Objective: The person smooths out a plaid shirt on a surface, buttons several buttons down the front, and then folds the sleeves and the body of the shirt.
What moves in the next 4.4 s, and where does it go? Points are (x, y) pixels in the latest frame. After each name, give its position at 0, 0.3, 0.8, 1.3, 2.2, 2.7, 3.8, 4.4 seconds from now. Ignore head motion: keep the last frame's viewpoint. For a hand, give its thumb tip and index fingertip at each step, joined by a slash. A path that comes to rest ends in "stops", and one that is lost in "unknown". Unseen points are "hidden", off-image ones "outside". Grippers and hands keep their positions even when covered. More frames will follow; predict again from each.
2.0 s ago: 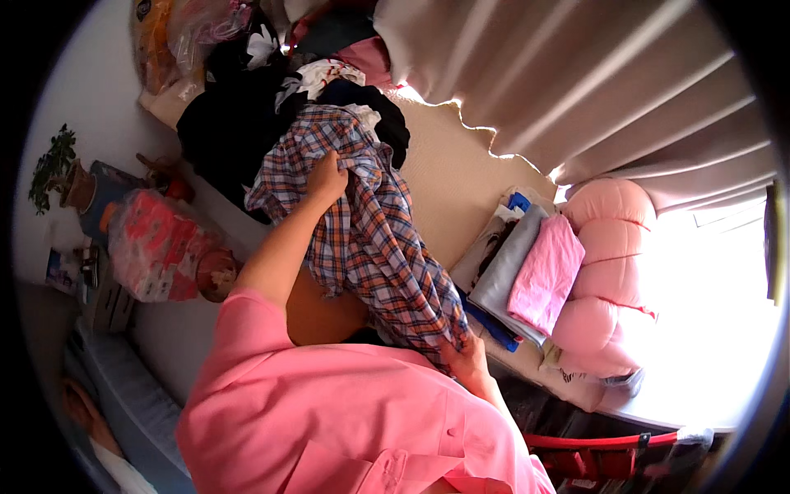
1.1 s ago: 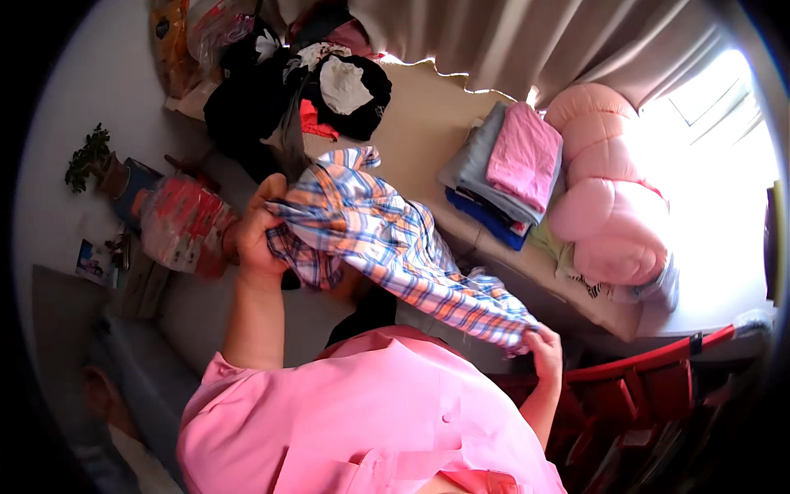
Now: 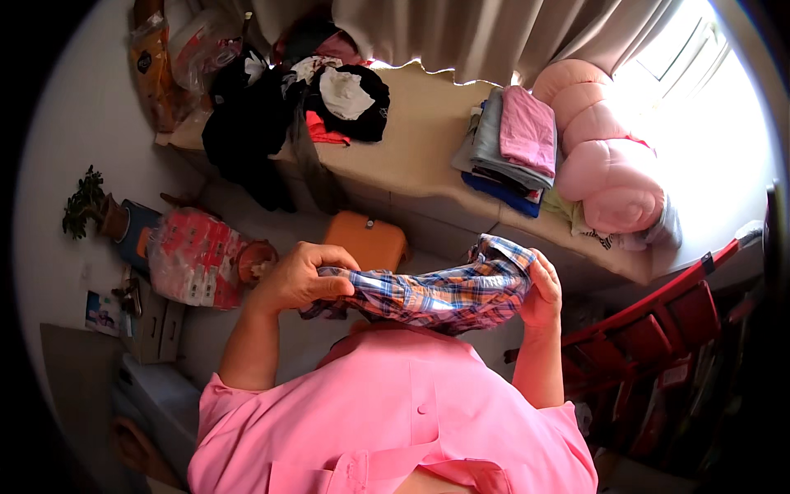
blue and orange plaid shirt: (426, 296) (397, 274) (434, 297) (409, 281) (380, 335) (402, 322) (410, 294) (431, 288)
left hand: (353, 284)/(352, 275) (330, 224)/(318, 217) (410, 314)/(408, 295) (391, 225)/(396, 217) (368, 322)/(342, 317) (425, 271)/(424, 292) (398, 282)/(424, 265) (383, 249)/(385, 228)
right hand: (537, 257)/(520, 248) (520, 261)/(498, 240) (491, 280)/(468, 266) (440, 293)/(426, 280) (447, 305)/(461, 302) (422, 278)/(426, 267) (464, 302)/(473, 275) (509, 230)/(509, 221)

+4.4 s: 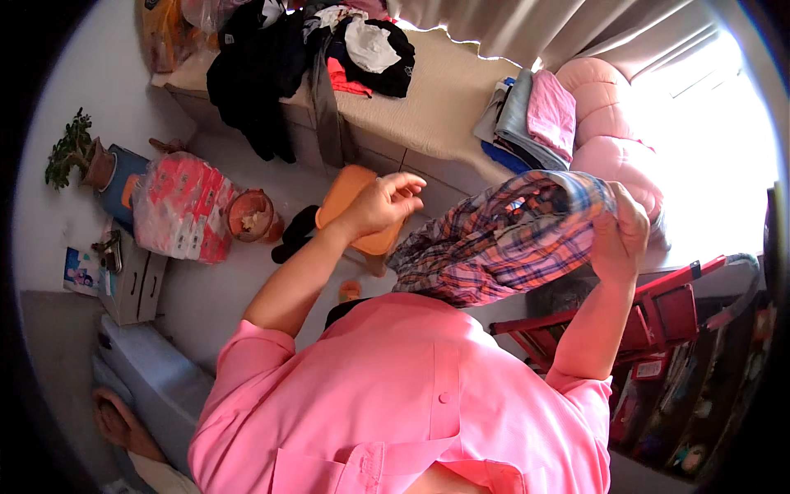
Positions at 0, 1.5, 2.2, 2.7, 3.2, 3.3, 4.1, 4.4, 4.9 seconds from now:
blue and orange plaid shirt: (506, 241) (458, 227) (488, 243) (511, 241) (509, 229) (507, 230) (491, 242) (496, 250) (490, 245)
left hand: (426, 201)/(427, 181) (410, 168)/(449, 181) (398, 187)/(395, 186) (481, 275)/(481, 239) (449, 252)/(429, 236) (461, 255)/(440, 242) (477, 258)/(465, 251) (479, 256)/(448, 256) (478, 263)/(469, 261)
right hand: (587, 198)/(582, 190) (501, 244)/(506, 228) (556, 249)/(535, 232) (554, 242)/(528, 218) (534, 239)/(534, 249) (518, 246)/(528, 250) (517, 247)/(487, 251) (528, 254)/(498, 251) (504, 260)/(487, 256)

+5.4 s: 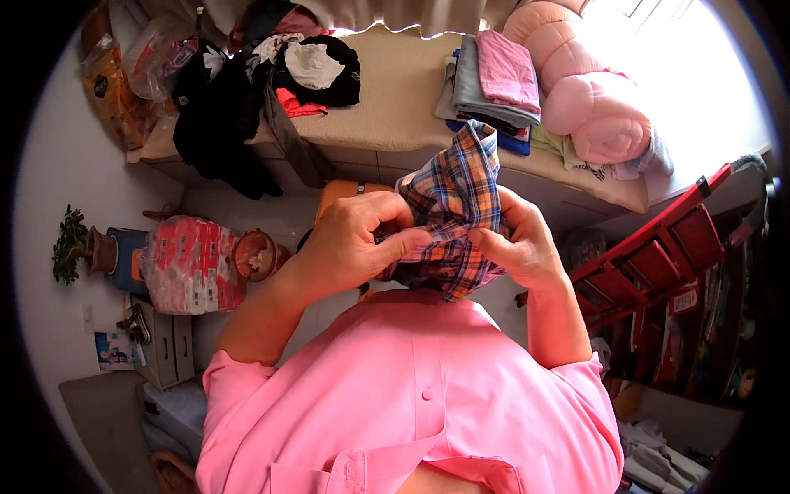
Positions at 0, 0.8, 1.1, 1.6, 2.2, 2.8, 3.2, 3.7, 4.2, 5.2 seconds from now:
blue and orange plaid shirt: (453, 210) (433, 214) (433, 187) (461, 171) (451, 211) (407, 161) (380, 86) (389, 100) (391, 107) (400, 158)
orange stool: (346, 194) (346, 194) (346, 194) (346, 194) (346, 194) (346, 194) (346, 194) (346, 194) (368, 214) (368, 227)
left hand: (416, 233)/(400, 227) (350, 171)/(325, 169) (323, 164)/(286, 150) (310, 197)/(268, 155) (291, 214)/(275, 181) (260, 111)/(247, 93) outside (366, 132)/(355, 117) (342, 233)/(329, 233) (330, 218)/(330, 228)
right hand: (470, 226)/(460, 198) (538, 170)/(531, 146) (590, 140)/(586, 127) (627, 109)/(618, 91) (627, 130)/(617, 124) (512, 41)/(506, 45) outside (407, 124)/(403, 114) (419, 134)/(408, 127) (416, 211)/(406, 219)

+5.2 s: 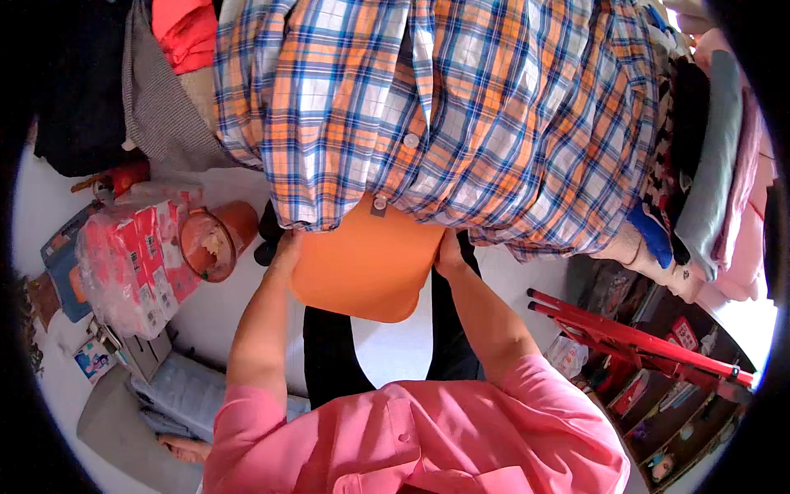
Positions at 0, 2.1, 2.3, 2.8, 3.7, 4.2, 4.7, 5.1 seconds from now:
blue and orange plaid shirt: (432, 111) (470, 24) (463, 30) (464, 33) (476, 29) (487, 52) (471, 48) (466, 47)
left hand: (303, 218)/(302, 220) (424, 90)/(407, 70) (421, 95)/(400, 91) (393, 79)/(374, 87) (431, 197)/(448, 161) (406, 213)/(428, 199) (406, 196)/(412, 176) (408, 173)/(415, 158)
right hand: (443, 217)/(424, 221) (525, 124)/(555, 110) (513, 152)/(544, 132) (485, 183)/(535, 163) (510, 188)/(524, 172) (598, 214)/(595, 211) (478, 204)/(506, 201) (478, 192)/(508, 183)

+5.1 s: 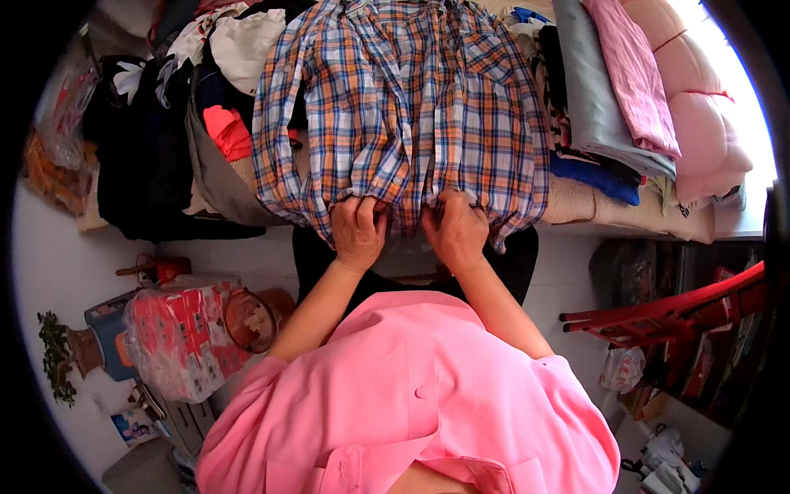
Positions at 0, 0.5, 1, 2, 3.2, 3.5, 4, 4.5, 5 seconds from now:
blue and orange plaid shirt: (405, 117) (405, 118) (407, 123) (408, 137) (409, 133) (410, 132) stops
left hand: (380, 211)/(373, 192) (384, 200)/(385, 194) (376, 216)/(371, 206) (395, 212)/(392, 210) (432, 230)/(427, 230) (429, 229)/(425, 229) (425, 222)/(416, 228) stops
right hand: (430, 208)/(443, 191) (428, 202)/(447, 184) (464, 213)/(466, 206) (472, 231)/(476, 230) (441, 239)/(442, 235) (440, 231)/(438, 234) (431, 236)/(438, 230) stops

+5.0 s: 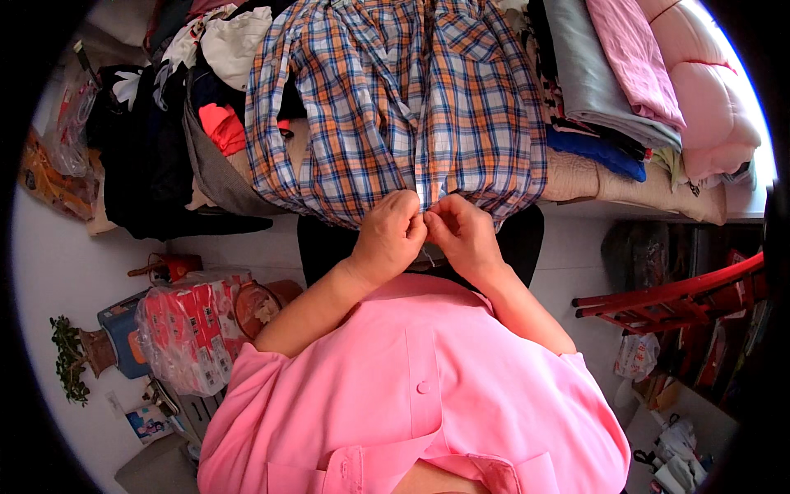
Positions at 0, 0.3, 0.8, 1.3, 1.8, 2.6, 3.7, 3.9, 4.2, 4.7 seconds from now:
left hand: (420, 206)/(409, 209) (419, 210)/(413, 197) (415, 208)/(410, 194) (417, 209)/(413, 193) (413, 222)/(420, 208) (427, 157)/(420, 147) (427, 152)/(423, 158) (423, 149)/(414, 157) (424, 149)/(415, 154) (422, 150)/(419, 148)
right hand: (428, 215)/(431, 212) (429, 215)/(438, 210) (428, 216)/(436, 209) (426, 215)/(432, 212) (431, 209)/(437, 216) (446, 164)/(446, 164) (431, 166)/(437, 161) (430, 165)/(436, 159) (430, 165)/(438, 156) (427, 163)/(431, 167)

